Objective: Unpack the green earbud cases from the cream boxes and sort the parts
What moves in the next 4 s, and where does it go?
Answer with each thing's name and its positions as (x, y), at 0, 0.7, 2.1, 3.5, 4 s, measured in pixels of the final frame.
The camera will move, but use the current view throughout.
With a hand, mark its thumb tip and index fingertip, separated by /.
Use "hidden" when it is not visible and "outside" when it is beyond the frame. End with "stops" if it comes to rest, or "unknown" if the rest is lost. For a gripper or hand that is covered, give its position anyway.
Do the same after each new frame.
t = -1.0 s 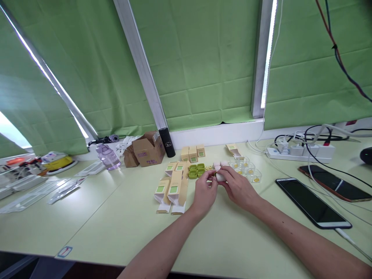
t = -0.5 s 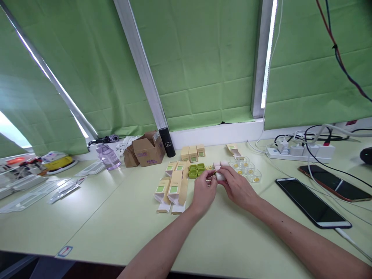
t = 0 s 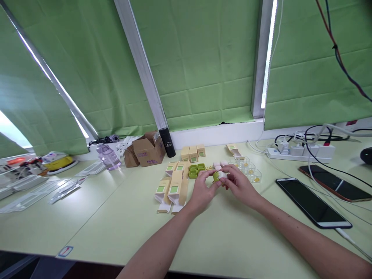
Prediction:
green earbud case shell: (216, 177) (218, 177) (209, 170) stops
white rounded inner case: (222, 175) (226, 171) (237, 161) (229, 173) (228, 172)
left hand: (221, 181)/(218, 171) (218, 178)/(215, 171) (211, 173)/(206, 165) stops
right hand: (222, 177)/(218, 174) (228, 168)/(224, 170) (232, 163)/(235, 154) (234, 175)/(228, 173) (233, 174)/(228, 171)

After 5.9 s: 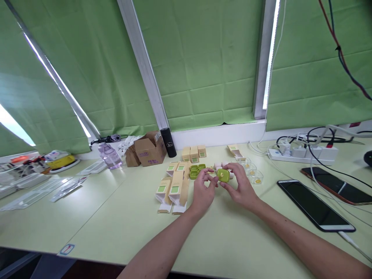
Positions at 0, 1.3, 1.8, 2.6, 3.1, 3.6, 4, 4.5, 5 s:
left hand: (218, 176)/(214, 173) (217, 181)/(218, 175) (216, 180)/(217, 179) (218, 183)/(218, 184) (218, 183)/(215, 172) (221, 185)/(218, 171) (219, 185)/(218, 173) (220, 186)/(222, 174) (220, 186)/(223, 175)
right hand: (223, 182)/(223, 170) (223, 184)/(220, 171) (222, 186)/(219, 173) (222, 188)/(218, 176) (223, 179)/(218, 168) (225, 183)/(220, 171) (226, 182)/(220, 174) (227, 180)/(221, 181) (227, 180)/(222, 182)

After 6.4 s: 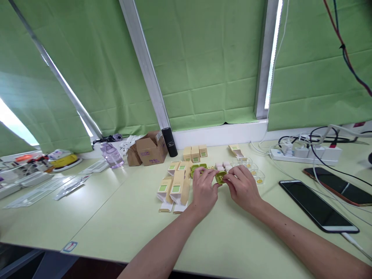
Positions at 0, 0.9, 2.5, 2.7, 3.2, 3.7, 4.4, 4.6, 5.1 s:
green earbud case shell: (220, 177) (201, 166) (203, 166) (204, 166) (204, 166) (204, 172) (205, 179) stops
left hand: (216, 181)/(220, 172) (204, 169)/(198, 160) (203, 166)/(201, 167) (203, 166)/(204, 171) (203, 168)/(201, 171) (199, 178)/(202, 183) (196, 186)/(201, 188) (197, 185)/(201, 188) (197, 175)/(201, 175)
right hand: (227, 178)/(224, 181) (223, 176)/(220, 179) (223, 184)/(219, 187) (221, 192)/(217, 195) (219, 195)/(218, 198) stops

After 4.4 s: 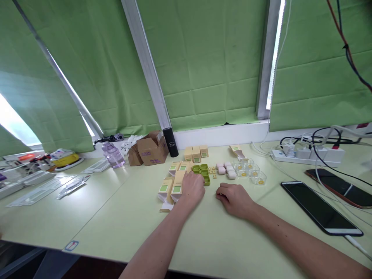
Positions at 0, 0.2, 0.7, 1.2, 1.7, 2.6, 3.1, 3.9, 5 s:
cream box with green label: (204, 152) (204, 152) (204, 152) (204, 152) (206, 152) (215, 149) (220, 177) (219, 186) (220, 188)
left hand: (197, 186)/(202, 189) (198, 186)/(202, 188) (198, 176)/(202, 175) (201, 156)/(201, 150) (204, 155)/(203, 148) (212, 151)/(212, 145) (214, 179)/(214, 173) (210, 184)/(212, 175) (210, 190)/(212, 176)
right hand: (220, 195)/(219, 199) (221, 195)/(219, 200) (220, 195)/(219, 199) (222, 194)/(220, 196) (222, 194)/(219, 195) (223, 192)/(219, 193) (232, 181)/(230, 179) (230, 188)/(224, 179) (233, 180)/(227, 172)

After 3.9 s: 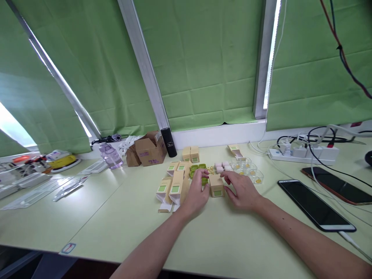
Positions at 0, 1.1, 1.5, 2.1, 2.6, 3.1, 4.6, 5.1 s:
cream box with green label: (216, 185) (218, 187) (218, 187) (217, 180) (216, 178) stops
left hand: (208, 184)/(210, 175) (208, 190)/(209, 176) (217, 195)/(212, 180) (219, 190)/(213, 176) (213, 185)/(215, 179) (212, 184)/(215, 178) (211, 187)/(213, 169) (209, 187)/(211, 170)
right hand: (228, 187)/(222, 178) (230, 179)/(225, 171) (231, 177)/(227, 171) (225, 180)/(226, 172) (221, 186)/(222, 174) (222, 186)/(223, 174) (238, 179)/(222, 171) (227, 179)/(219, 173)

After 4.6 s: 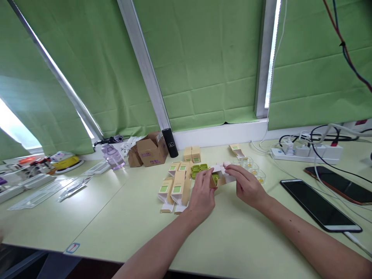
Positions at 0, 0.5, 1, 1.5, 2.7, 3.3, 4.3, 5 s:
cream box with green label: (216, 177) (215, 177) (213, 178) (216, 179) (207, 171) (204, 172) (207, 173) (216, 171)
green earbud case with clear cover: (215, 179) (214, 178) (215, 179) (218, 182) (232, 172) (226, 183) (224, 187) (225, 189)
left hand: (212, 187)/(214, 169) (211, 187)/(212, 170) (211, 188)/(212, 170) (215, 188)/(216, 172) (207, 179)/(203, 163) (204, 169)/(195, 163) (201, 169)/(204, 168) (206, 171)/(208, 168)
right hand: (239, 179)/(224, 171) (229, 179)/(220, 173) (225, 186)/(218, 179) (222, 181)/(220, 180) (237, 165)/(238, 168) (227, 176)/(228, 179) (223, 179)/(221, 175) (222, 175)/(221, 173)

